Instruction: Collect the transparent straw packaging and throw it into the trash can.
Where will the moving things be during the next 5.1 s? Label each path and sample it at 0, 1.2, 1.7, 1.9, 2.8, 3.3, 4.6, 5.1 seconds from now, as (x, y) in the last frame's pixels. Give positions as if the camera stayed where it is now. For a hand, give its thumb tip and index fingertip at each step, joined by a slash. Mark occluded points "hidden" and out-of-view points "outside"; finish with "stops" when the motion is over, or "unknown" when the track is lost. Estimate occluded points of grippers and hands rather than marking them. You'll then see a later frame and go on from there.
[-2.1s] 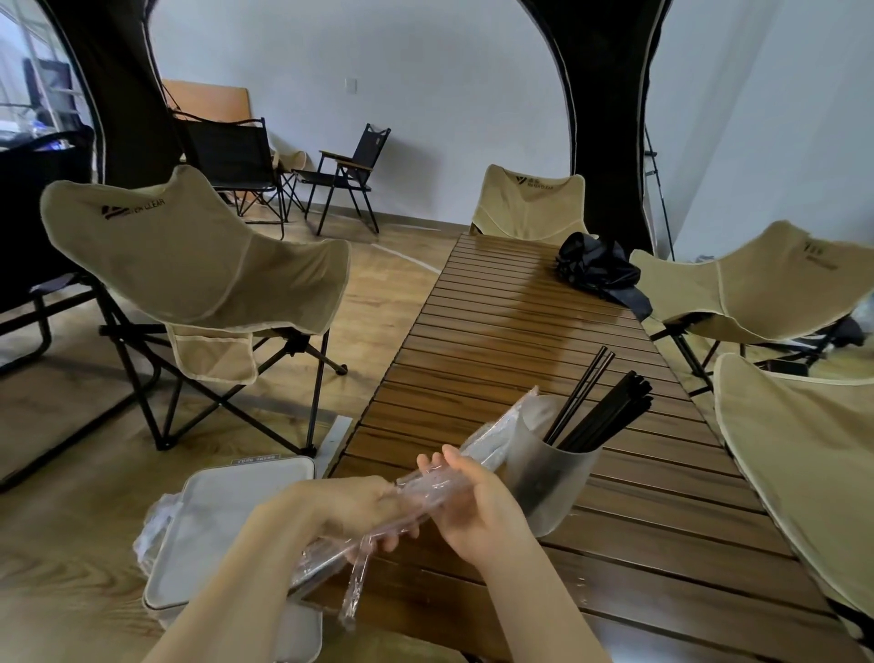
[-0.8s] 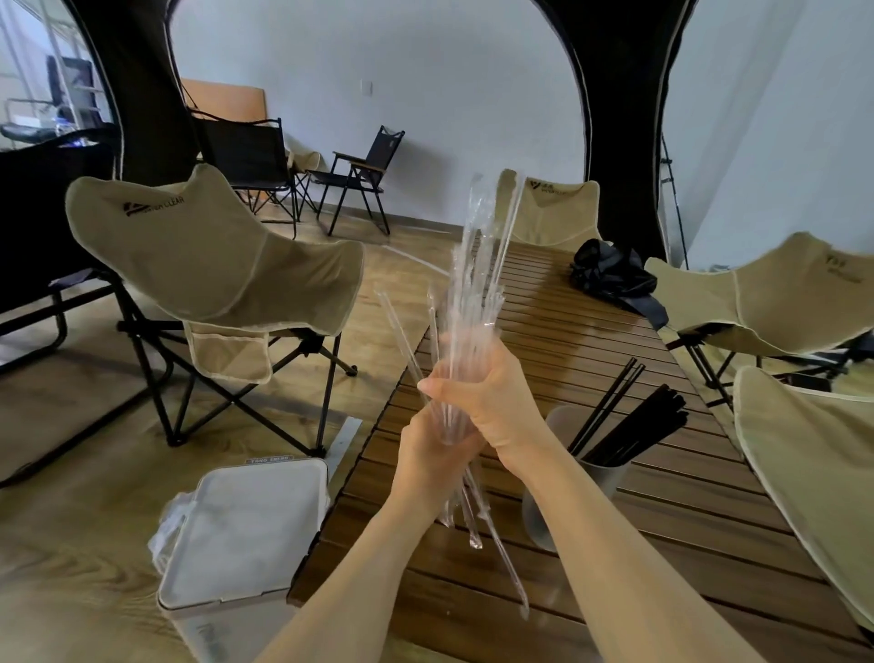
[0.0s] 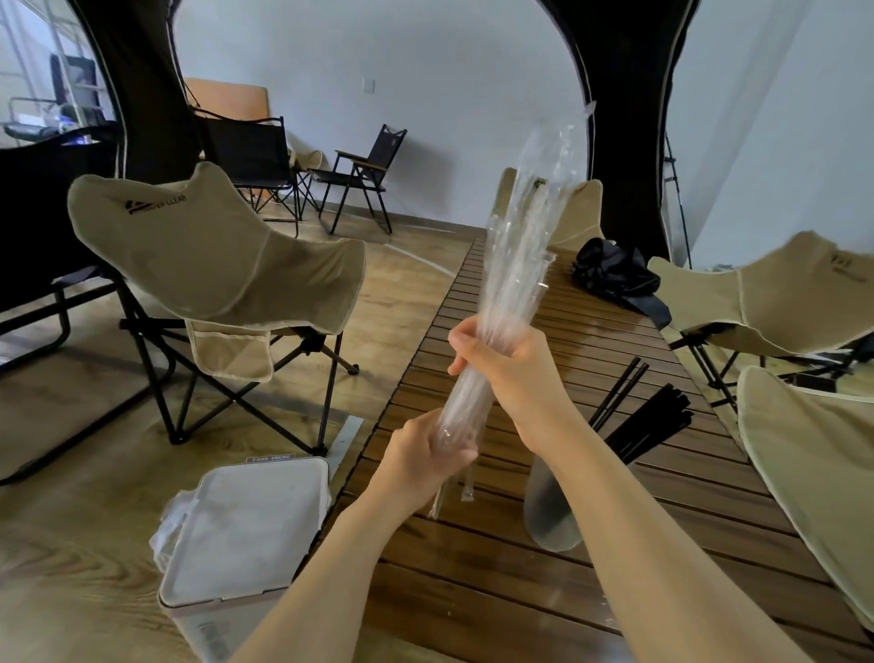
bundle of transparent straw wrappers: (500, 321) (485, 382) (464, 385) (467, 377) (478, 389) (485, 389) (500, 380) (473, 382)
left hand: (478, 449)/(470, 431) (453, 506)/(449, 431) (463, 392)/(463, 376) (492, 383)/(467, 338) (454, 476)/(459, 412) (441, 488)/(448, 442) (434, 530)/(446, 478) (445, 505)/(432, 480)
right hand: (453, 337)/(448, 339) (435, 436)/(434, 413) (416, 449)/(414, 434) (423, 425)/(420, 424) (433, 446)/(429, 430) (439, 446)/(433, 442) (449, 393)/(450, 413) (431, 373)/(428, 374)

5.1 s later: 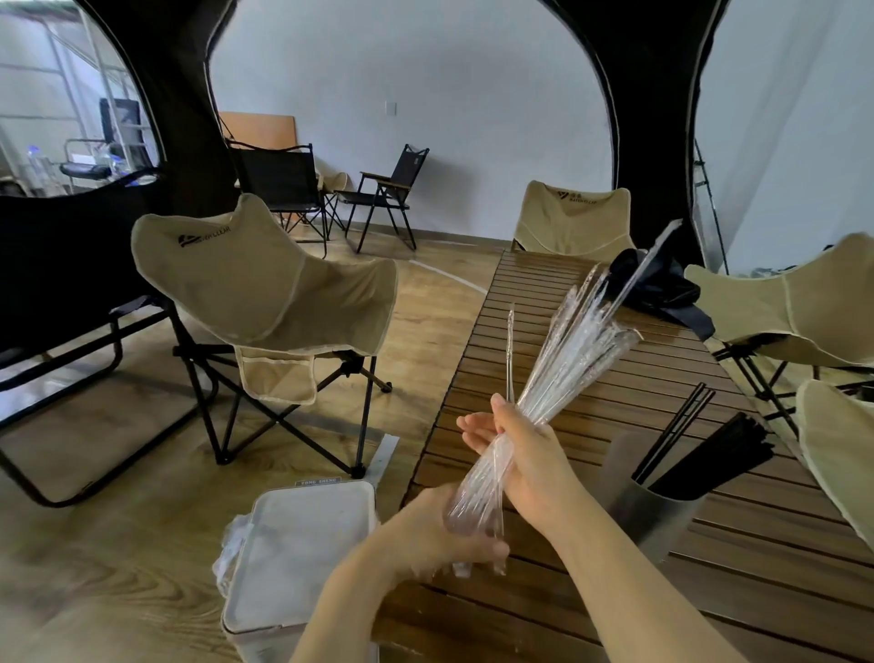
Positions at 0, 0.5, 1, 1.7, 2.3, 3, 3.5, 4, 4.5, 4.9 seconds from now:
bundle of transparent straw wrappers: (530, 410) (507, 435) (482, 450) (462, 454) (438, 464) (463, 490) (447, 487) (415, 472) (397, 463) (402, 454)
left hand: (510, 538)/(492, 511) (491, 514)/(482, 515) (426, 485)/(447, 481) (471, 472)/(459, 442) (454, 466)/(452, 461) (491, 507)/(499, 485) (470, 499)/(470, 486) (438, 481)/(426, 462) (420, 468)/(408, 459) (423, 464)/(403, 446)
right hand: (487, 401)/(481, 401) (472, 423)/(467, 430) (533, 396)/(527, 400) (488, 440)/(482, 442) (451, 482)/(465, 465) unknown

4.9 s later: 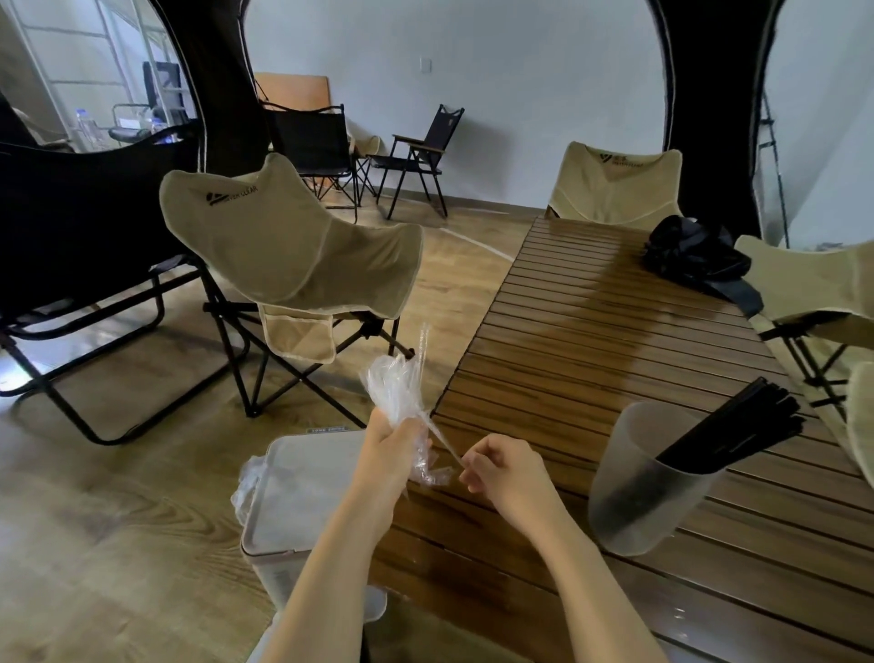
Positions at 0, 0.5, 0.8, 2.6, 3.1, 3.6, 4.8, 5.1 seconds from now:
bundle of transparent straw wrappers: (404, 410) (395, 416) (372, 414) (307, 468) (319, 473) (328, 487) (325, 491) (323, 494)
left hand: (423, 421)/(407, 403) (408, 427)/(399, 408) (386, 427)/(379, 408) (317, 479)/(284, 467) (305, 477)/(304, 485) (308, 504)/(309, 511) (300, 488)/(300, 490) (311, 498)/(314, 492)
right hand: (472, 450)/(461, 458) (447, 437)/(438, 449) (441, 434)/(432, 443) (331, 473)/(330, 477) (346, 476)/(340, 477) (338, 506)/(334, 510) (346, 484)/(339, 453) (346, 489)/(333, 482)

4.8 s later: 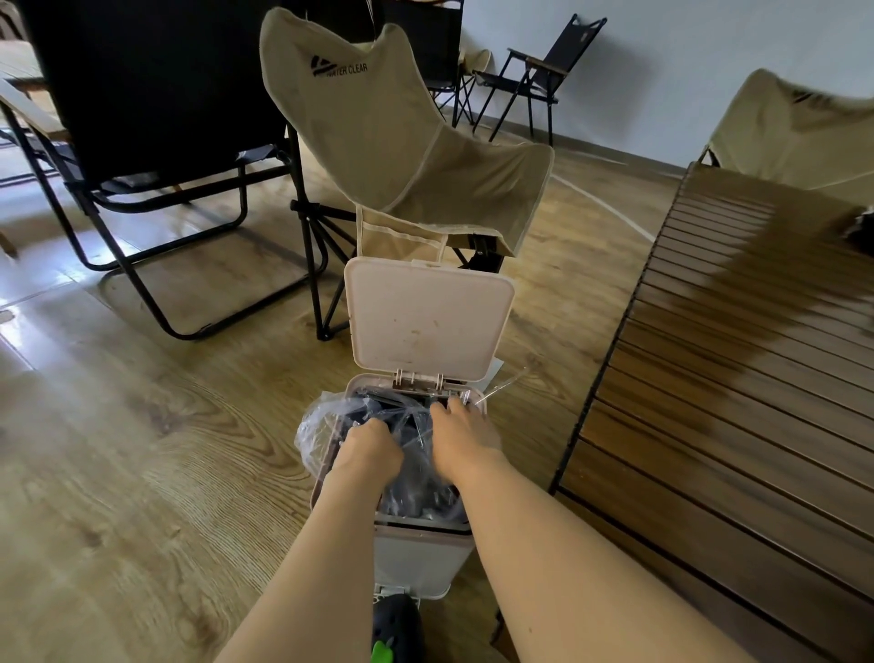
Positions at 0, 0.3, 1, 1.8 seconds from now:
left hand: (384, 447)/(382, 447) (396, 462)/(398, 454) (401, 410)/(397, 428) (392, 460)/(382, 450)
right hand: (443, 457)/(436, 414) (444, 465)/(427, 450) (448, 433)/(438, 431) (446, 474)/(438, 480)

